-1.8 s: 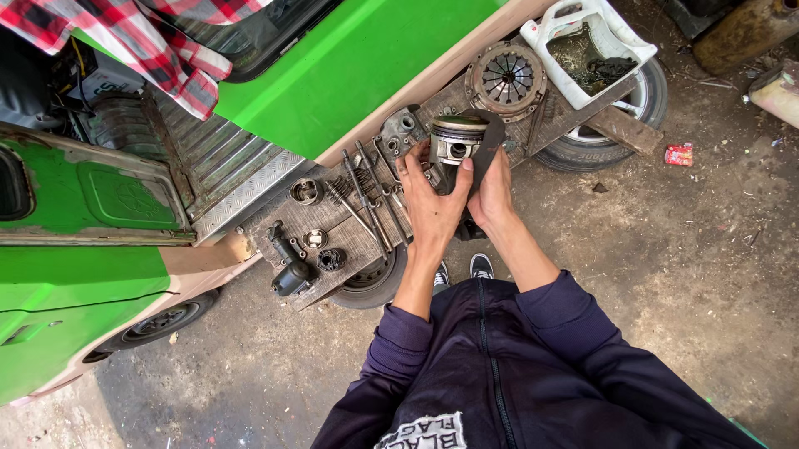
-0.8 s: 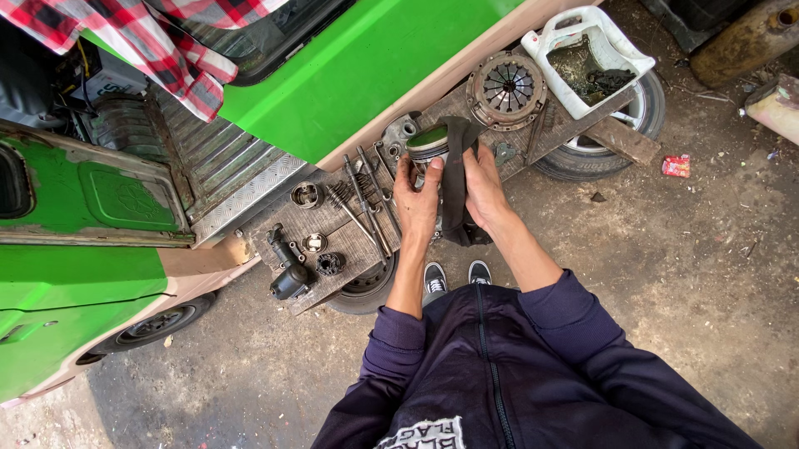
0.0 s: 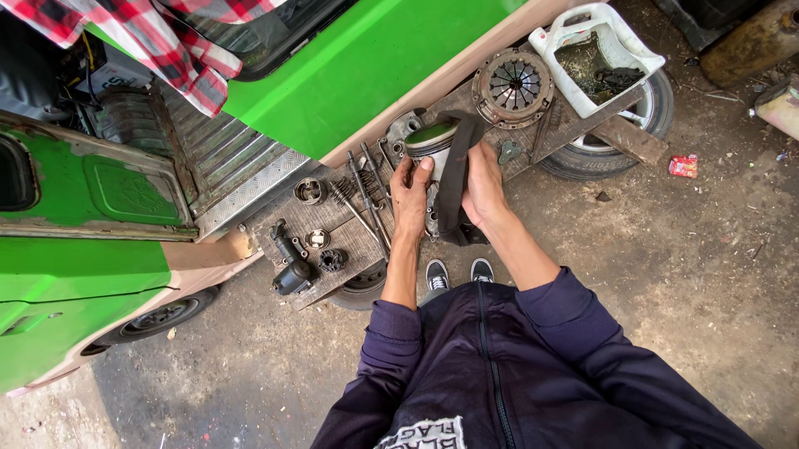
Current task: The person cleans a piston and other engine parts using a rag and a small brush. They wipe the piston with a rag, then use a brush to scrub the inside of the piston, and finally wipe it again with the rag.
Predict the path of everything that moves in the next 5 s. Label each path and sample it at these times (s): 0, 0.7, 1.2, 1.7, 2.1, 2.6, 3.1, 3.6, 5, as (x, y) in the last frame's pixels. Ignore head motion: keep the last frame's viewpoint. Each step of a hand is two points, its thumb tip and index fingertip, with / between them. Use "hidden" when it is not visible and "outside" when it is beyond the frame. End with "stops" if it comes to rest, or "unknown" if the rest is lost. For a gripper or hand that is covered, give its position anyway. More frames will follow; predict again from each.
silver metal piston: (433, 147) (421, 144) (411, 141) (412, 138) (417, 144) (418, 148) (431, 150) (464, 137) (454, 132)
dark grey rag: (454, 177) (448, 169) (454, 177) (448, 171) (449, 184) (470, 194) (462, 184) (481, 180) (466, 181)
left hand: (426, 158)/(421, 149) (397, 154)/(417, 146) (392, 156)/(405, 151) (408, 160)/(397, 157) (396, 153)/(413, 151) (386, 154)/(410, 135) (437, 176)/(414, 145) (476, 160)/(427, 129) (434, 160)/(407, 132)
right hand: (471, 130)/(454, 124) (493, 137)/(467, 120) (459, 178)/(464, 184) (435, 182)/(452, 158) (449, 194)/(450, 194) (464, 199)/(469, 183) (476, 127)/(451, 121) (502, 133)/(474, 120) (489, 134)/(457, 127)

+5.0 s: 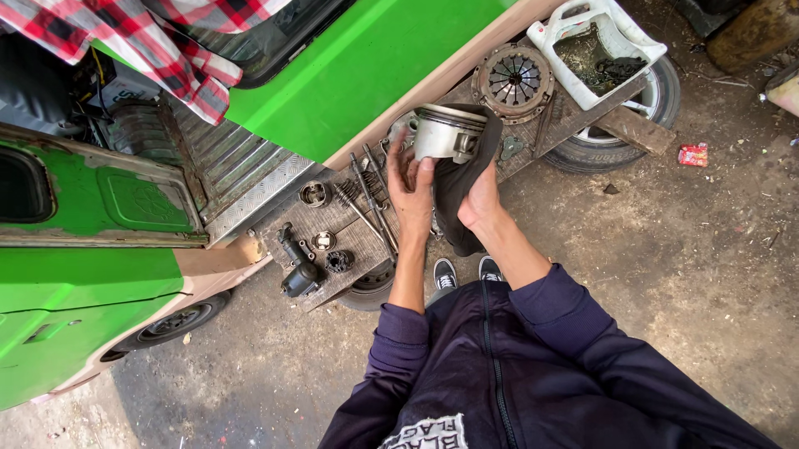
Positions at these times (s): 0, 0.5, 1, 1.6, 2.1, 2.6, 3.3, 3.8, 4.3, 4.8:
silver metal piston: (447, 135) (474, 130) (485, 115) (475, 106) (466, 120) (454, 123) (417, 127) (422, 135) (468, 160) (507, 144)
dark grey rag: (462, 183) (477, 182) (492, 172) (488, 166) (484, 170) (477, 172) (458, 185) (482, 175) (480, 199) (487, 193)
left hand: (428, 164)/(401, 137) (454, 153)/(421, 125) (485, 130)/(453, 107) (472, 122)/(456, 107) (434, 126)/(456, 111) (417, 131)/(452, 116) (385, 135)/(424, 118) (382, 140)/(417, 125) (471, 134)/(415, 120) (491, 239)/(484, 249)
right hand: (482, 136)/(451, 130) (515, 127)/(472, 120) (533, 123)/(507, 107) (517, 105)/(483, 96) (510, 118)/(504, 93) (503, 115)/(501, 116) (466, 164)/(448, 152) (511, 138)/(494, 111) (505, 136)/(472, 130) (545, 130)/(511, 118)

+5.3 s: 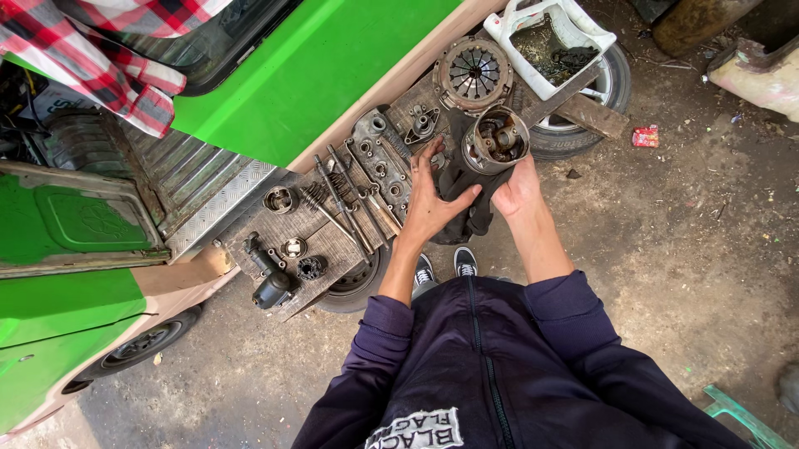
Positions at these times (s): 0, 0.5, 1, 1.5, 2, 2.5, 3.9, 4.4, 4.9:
silver metal piston: (496, 140) (474, 164) (458, 185) (429, 168) (405, 173) (403, 175) (405, 164) (402, 169) (383, 177)
dark grey rag: (464, 193) (460, 216) (455, 233) (460, 215) (472, 178) (453, 193) (409, 187) (398, 184) (419, 204)
left hand: (480, 188)/(439, 135) (464, 189)/(436, 134) (450, 226)/(440, 160) (436, 197)/(413, 155) (360, 181)/(406, 155) (358, 170)/(399, 153) (373, 172)/(394, 165) (373, 198)/(378, 181) (349, 187)/(380, 167)
right hand: (513, 134)/(494, 125) (483, 156)/(462, 155) (464, 172)/(447, 171) (476, 177)/(455, 172) (503, 145)/(474, 140) (482, 169)/(449, 166) (396, 211)/(391, 195) (389, 213)/(381, 193) (425, 178)/(418, 189)

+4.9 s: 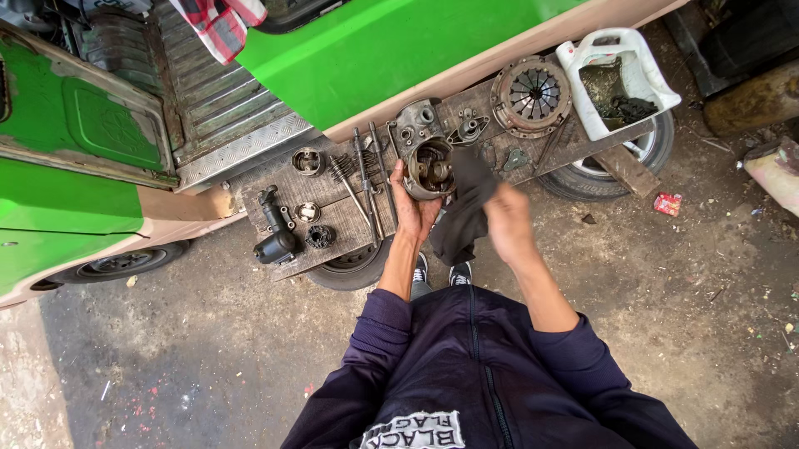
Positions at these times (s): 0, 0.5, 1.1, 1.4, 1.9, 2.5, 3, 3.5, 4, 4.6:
silver metal piston: (431, 168) (433, 174) (439, 176) (461, 194) (464, 196) (470, 208) (458, 198) (448, 175) (446, 174) (426, 173)
dark grey rag: (466, 206) (460, 208) (468, 215) (478, 219) (479, 217) (493, 221) (483, 222) (491, 209) (472, 228) (471, 219)
left hand: (396, 168)/(430, 157) (395, 170)/(417, 158) (408, 165)/(440, 169) (428, 170)/(453, 171) (439, 173)/(460, 179) (445, 182)/(468, 187) (432, 179)/(448, 175) (422, 165)/(435, 158) (433, 175)/(434, 140) (395, 164)/(416, 152)
right hand: (482, 183)/(468, 191) (464, 200)/(462, 193) (486, 186)/(478, 174) (469, 168)/(476, 154) (485, 175)/(488, 168) (489, 180)/(493, 175) (493, 189)/(488, 181) (513, 181)/(501, 174) (479, 219)/(472, 202) (490, 206)/(477, 188)

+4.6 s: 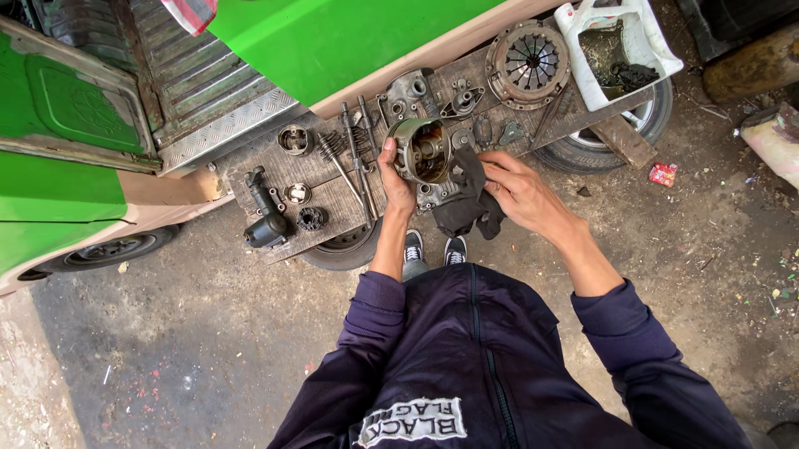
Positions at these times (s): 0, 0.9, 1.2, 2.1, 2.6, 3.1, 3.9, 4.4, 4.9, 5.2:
silver metal piston: (419, 151) (448, 153) (445, 155) (462, 170) (472, 177) (472, 179) (453, 173) (439, 173) (448, 179) (450, 179)
dark grey rag: (468, 200) (461, 211) (472, 209) (491, 196) (502, 211) (494, 208) (480, 205) (472, 224) (453, 237) (459, 231)
left hand: (387, 143)/(408, 129) (435, 146)/(438, 121) (434, 151)/(439, 123) (436, 140)/(461, 149) (444, 149)/(466, 156) (442, 159)/(461, 158) (414, 161)/(452, 160) (398, 160)/(440, 153) (410, 166)/(438, 157) (414, 165)/(436, 157)
right hand: (487, 185)/(473, 167) (484, 185)/(468, 172) (464, 190)/(450, 183) (518, 161)/(474, 149) (516, 181)/(489, 174) (510, 187)/(495, 184) (503, 184)/(473, 162) (467, 209)/(451, 180) (455, 222)/(449, 202) (471, 218)/(456, 199)

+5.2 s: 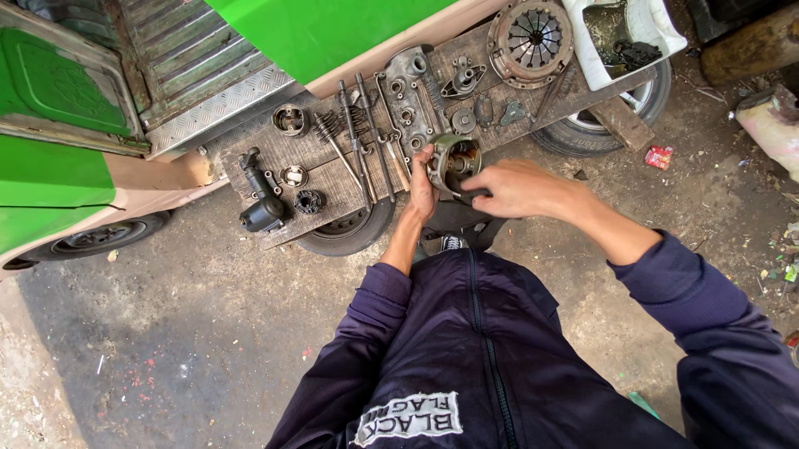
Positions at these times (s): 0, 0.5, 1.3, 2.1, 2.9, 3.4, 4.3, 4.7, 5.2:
dark grey rag: (464, 218) (472, 200) (465, 217) (473, 227) (475, 223) (486, 201) (493, 195) (479, 209) (484, 205)
left hand: (416, 150)/(439, 142) (432, 148)/(444, 144) (425, 152)/(443, 142) (425, 153)/(446, 148) (409, 160)/(428, 148) (424, 153)/(465, 151) (410, 154)/(451, 143) (419, 157)/(443, 147) (405, 156)/(439, 145)
right hand: (477, 205)/(461, 185) (494, 180)/(470, 160) (489, 203)/(463, 182) (483, 209)/(463, 176) (468, 208)/(445, 183) (507, 167)/(467, 149) (505, 166)/(485, 143) (494, 180)/(471, 145) (500, 198)/(475, 168)

